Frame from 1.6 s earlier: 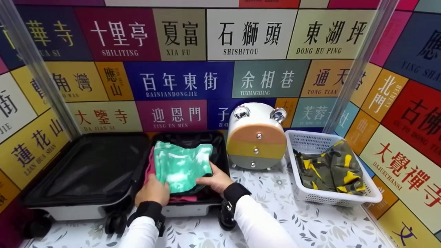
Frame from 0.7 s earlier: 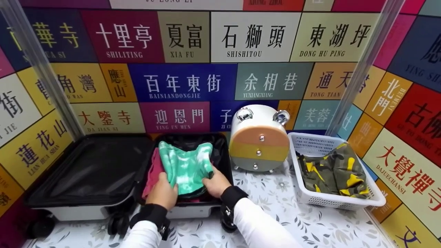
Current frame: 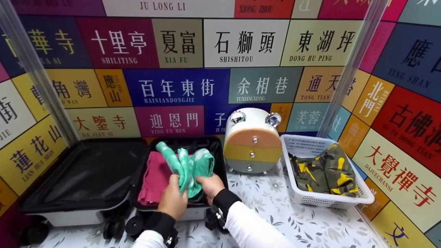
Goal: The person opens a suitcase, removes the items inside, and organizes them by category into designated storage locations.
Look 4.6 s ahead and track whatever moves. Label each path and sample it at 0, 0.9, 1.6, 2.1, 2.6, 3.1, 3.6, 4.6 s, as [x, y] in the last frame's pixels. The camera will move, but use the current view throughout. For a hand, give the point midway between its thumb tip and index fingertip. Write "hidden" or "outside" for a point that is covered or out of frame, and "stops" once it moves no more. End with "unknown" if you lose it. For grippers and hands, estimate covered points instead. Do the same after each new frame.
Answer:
green and white tie-dye garment: [188, 167] [206, 157] [250, 143] [325, 134] [354, 153] [331, 161] [321, 165] [325, 170]
left hand: [188, 179] [206, 173] [204, 173] [176, 176] [172, 177] stops
right hand: [201, 172] [218, 171] [269, 155] [335, 148] [360, 165] [348, 169] [342, 166] [359, 173]

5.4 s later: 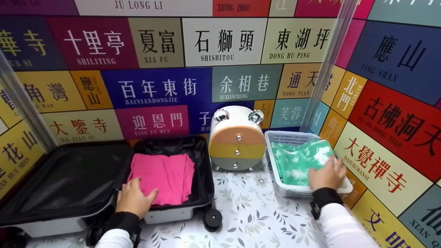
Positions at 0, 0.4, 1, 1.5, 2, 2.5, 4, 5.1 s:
right hand: [325, 157] [254, 147] [189, 170] [190, 180] [186, 188] [185, 187] [183, 179] [183, 176]

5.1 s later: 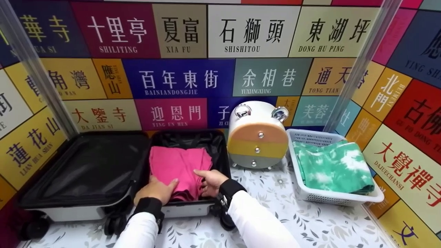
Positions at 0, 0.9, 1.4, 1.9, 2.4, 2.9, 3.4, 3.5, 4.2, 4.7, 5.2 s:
pink folded garment: [180, 171] [181, 171] [182, 170] [183, 170] [187, 173] [186, 173] [185, 166] [186, 164] [191, 159] [193, 168] [196, 173]
left hand: [169, 174] [170, 174] [172, 174] [172, 175] [173, 178] [172, 182] [171, 176] [171, 175] [179, 165] [182, 163] [192, 165]
right hand: [200, 171] [198, 169] [200, 172] [202, 172] [208, 177] [207, 182] [207, 172] [206, 169] [206, 153] [213, 159] [220, 164]

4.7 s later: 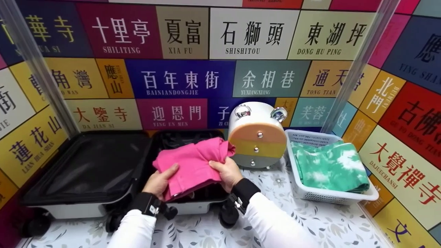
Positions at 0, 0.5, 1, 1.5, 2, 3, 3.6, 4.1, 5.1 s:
pink folded garment: [194, 166] [198, 171] [212, 170] [246, 149] [312, 140] hidden [337, 164] stops
left hand: [183, 161] [193, 163] [191, 159] [216, 154] [190, 157] [176, 169] [179, 170] [181, 173] [181, 174]
right hand: [214, 157] [221, 163] [240, 161] [283, 151] [346, 135] unknown

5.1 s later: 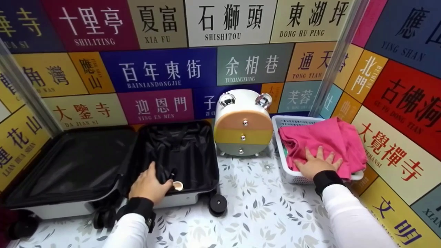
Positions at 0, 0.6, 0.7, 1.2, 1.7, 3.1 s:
right hand: [304, 150] [304, 150] [303, 150] [298, 145] [251, 140] [249, 120]

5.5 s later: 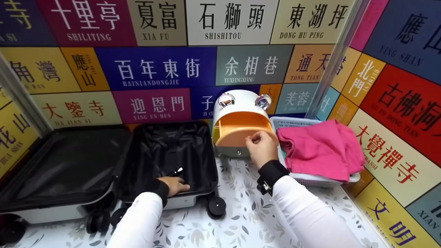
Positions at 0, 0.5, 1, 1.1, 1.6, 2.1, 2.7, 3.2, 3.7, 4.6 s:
small round cream cosmetic jar: hidden hidden [180, 190] [180, 189] [176, 177] [191, 161] [216, 168] [235, 139] [262, 126] [260, 129]
right hand: [253, 136] [253, 137] [253, 138] [254, 138] [255, 139] [234, 145] [212, 164] [234, 137] [263, 121] [264, 125]

